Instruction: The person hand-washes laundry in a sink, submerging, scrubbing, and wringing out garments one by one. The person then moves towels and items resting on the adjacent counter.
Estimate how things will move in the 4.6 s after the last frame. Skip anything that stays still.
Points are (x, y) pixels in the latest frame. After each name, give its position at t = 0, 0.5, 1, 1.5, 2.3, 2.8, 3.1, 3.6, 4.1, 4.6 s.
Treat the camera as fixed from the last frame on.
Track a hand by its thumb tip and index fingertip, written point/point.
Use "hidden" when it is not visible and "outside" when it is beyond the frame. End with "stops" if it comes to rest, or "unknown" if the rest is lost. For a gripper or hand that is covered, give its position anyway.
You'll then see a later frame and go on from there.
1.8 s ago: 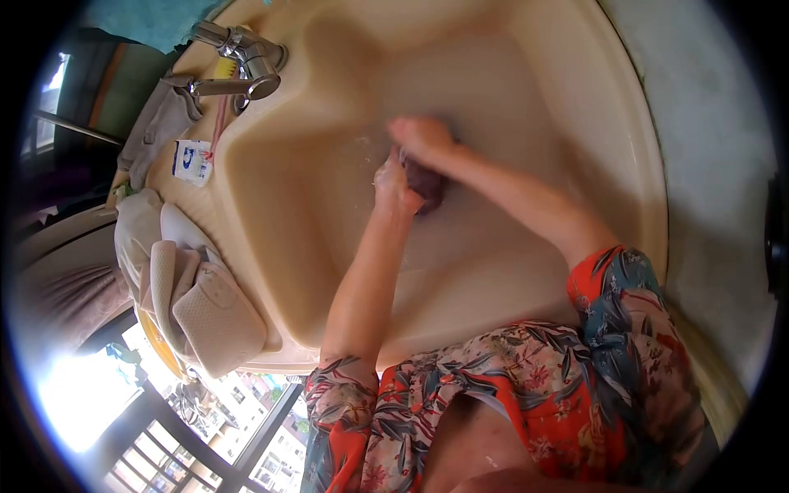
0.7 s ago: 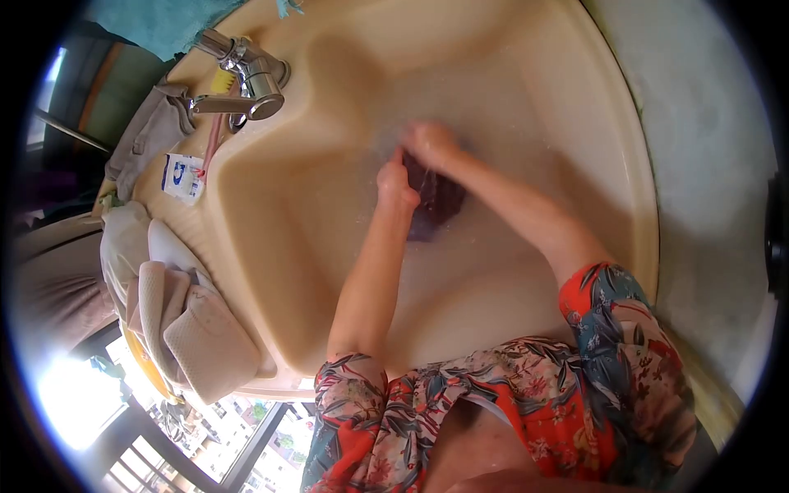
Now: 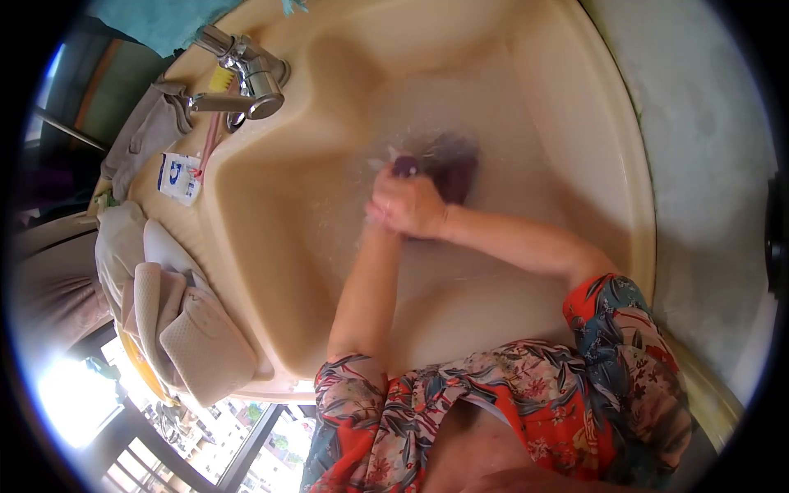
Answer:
purple underwear: (444, 170) (435, 168) (437, 171) (431, 145) (439, 185) (437, 165) (448, 183) (440, 179) (448, 194) (441, 176)
left hand: (398, 163)/(394, 153) (390, 131)/(407, 130) (383, 153)/(394, 148) (369, 135)/(383, 129) (408, 141)/(423, 139) (393, 166)/(400, 160) (383, 153)/(396, 149) (413, 157)/(408, 154) (400, 160)/(420, 158) (428, 167)/(423, 159)
right hand: (374, 198)/(387, 195) (439, 103)/(447, 102) (435, 118)/(435, 107) (469, 85)/(472, 82) (419, 121)/(424, 125) (450, 103)/(446, 97) (387, 168)/(390, 159) (442, 126)/(446, 120) (385, 193)/(395, 184) (446, 132)/(450, 124)

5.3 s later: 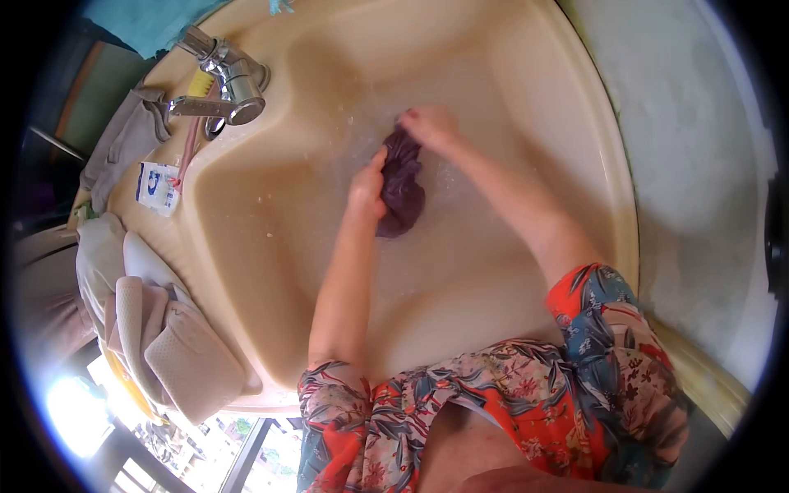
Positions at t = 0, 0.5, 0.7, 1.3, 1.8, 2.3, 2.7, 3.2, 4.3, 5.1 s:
purple underwear: (401, 185) (391, 218) (390, 172) (384, 166) (382, 183) (372, 183) (383, 214) (390, 167) (375, 155) (363, 168)
left hand: (378, 153)/(391, 155) (373, 168)/(367, 156) (346, 161)/(356, 162) (354, 183)/(353, 171) (334, 162)/(340, 159) (311, 161)/(327, 159) (322, 164)/(335, 157) (314, 188)/(309, 181) (280, 156)/(295, 147) (246, 194)/(266, 164)
right hand: (405, 116)/(412, 119) (358, 188)/(367, 181) (428, 111)/(436, 109) (418, 104)/(413, 107) (426, 156)/(432, 143) (369, 133)/(372, 139) (319, 157)/(335, 160) (430, 84)/(435, 90) (424, 74)/(416, 76) (460, 65)/(436, 57)

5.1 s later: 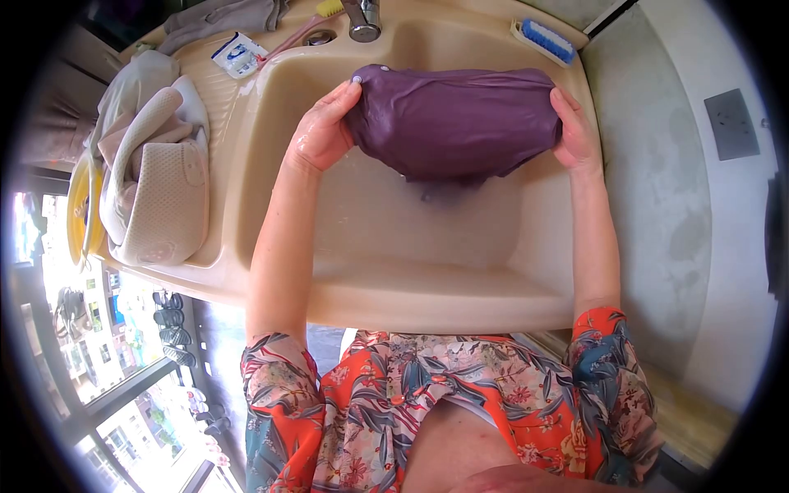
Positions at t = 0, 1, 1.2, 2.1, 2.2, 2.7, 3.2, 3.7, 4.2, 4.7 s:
purple underwear: (451, 123) (452, 128) (447, 133) (392, 186) (380, 179) (427, 172) (413, 166) (427, 184) (418, 152) (417, 138)
left hand: (354, 80)/(378, 76) (347, 88)/(370, 85) (353, 93)/(373, 89) (378, 148)/(393, 167) (380, 151)/(394, 164) (376, 147)/(388, 164) (385, 145)/(386, 144) (411, 146)/(408, 151) (397, 118)/(435, 142) (394, 109)/(418, 113)
right hand: (553, 91)/(538, 81) (555, 94)/(535, 81) (534, 89)/(511, 80) (402, 175)/(397, 162) (356, 197)/(362, 187) (468, 145)/(475, 141) (439, 141)/(446, 138) (451, 204)/(444, 181) (427, 209)/(410, 206) (449, 166)/(418, 129)

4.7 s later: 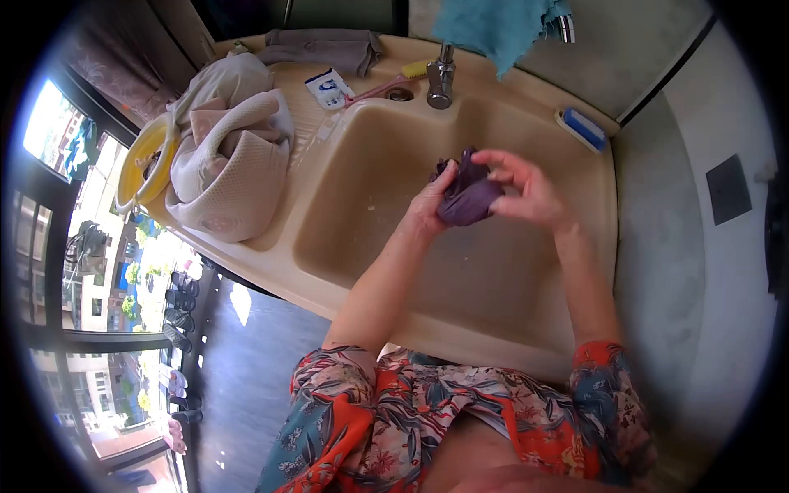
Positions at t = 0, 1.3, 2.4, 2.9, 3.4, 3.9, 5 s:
purple underwear: (466, 194) (488, 187) (495, 216) (147, 113) (143, 149) stops
off-white shirt: (228, 81) (228, 81) (228, 81) (228, 81) (252, 83) (207, 21) (466, 293)
left hand: (453, 166)/(470, 173) (503, 211)/(492, 218) (476, 237)/(468, 206) (141, 138)/(129, 115) (207, 100)/(209, 83) (150, 11)/outside (451, 287)/(466, 239)
right hand: (490, 212)/(472, 181) (468, 172)/(464, 158) (495, 188)/(495, 199) (451, 245)/(453, 252) (456, 268)/(457, 275) (441, 255)/(440, 263) (479, 260)/(496, 230)

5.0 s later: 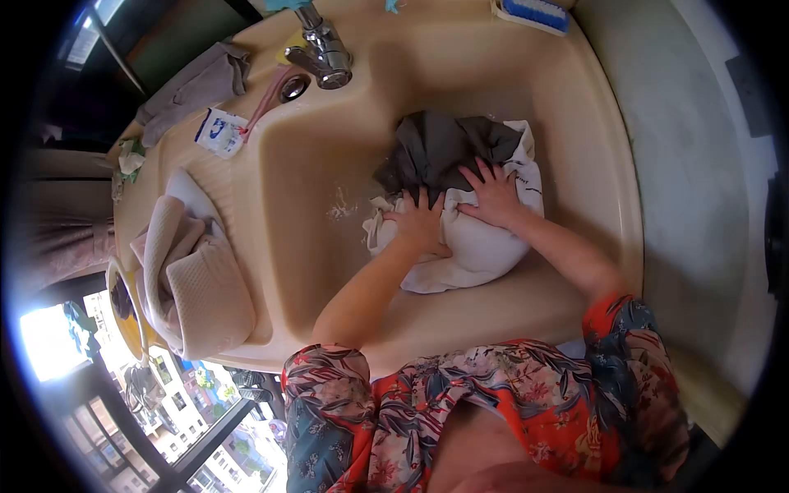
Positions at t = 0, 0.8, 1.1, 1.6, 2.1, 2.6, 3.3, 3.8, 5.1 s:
off-white shirt: (469, 240) (478, 226) (462, 248) (411, 163) (423, 253) (425, 290) (441, 177) (427, 179) hidden
dark drawstring shorts: (446, 150) (456, 150) (421, 173) (459, 204) (449, 188) (413, 223) (463, 240) (467, 229) (430, 194)
left hand: (448, 253)/(440, 194) (416, 156)/(437, 165) (413, 172)/(433, 155) (431, 229)/(417, 192) (413, 195)/(409, 178) (405, 176)/(412, 169) (446, 218)/(432, 200) (416, 238)/(414, 223) (402, 195)/(397, 161)
right hand: (464, 209)/(467, 168) (474, 154)/(485, 142) (419, 177)/(430, 165) (489, 158)/(496, 137) (491, 142)/(493, 135) (402, 187)/(409, 164) (479, 183)/(476, 174) (494, 178)/(487, 173) (486, 198)/(482, 170)

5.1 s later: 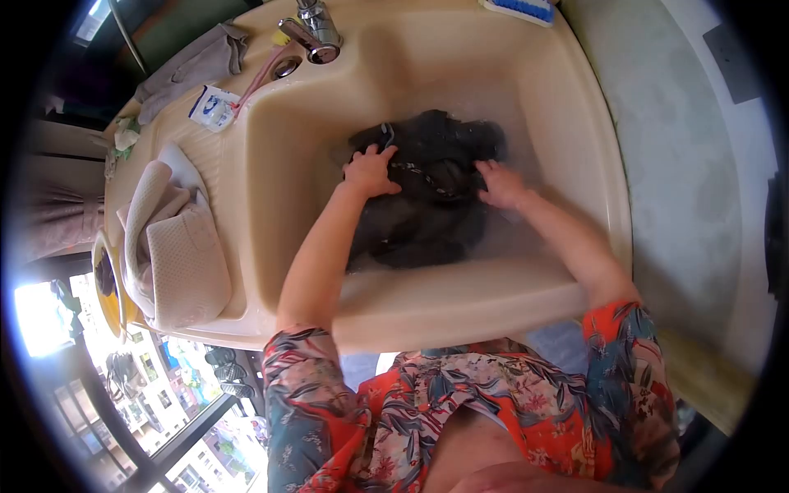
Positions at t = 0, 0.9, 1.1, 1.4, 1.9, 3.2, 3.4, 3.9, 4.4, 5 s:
off-white shirt: hidden (401, 265) (401, 265) (401, 265) (442, 227) (392, 154) (366, 183) (372, 206) (390, 179) (386, 200)
dark drawstring shorts: (423, 185) (461, 224) (546, 320) (386, 185) (317, 164) (331, 273) stops

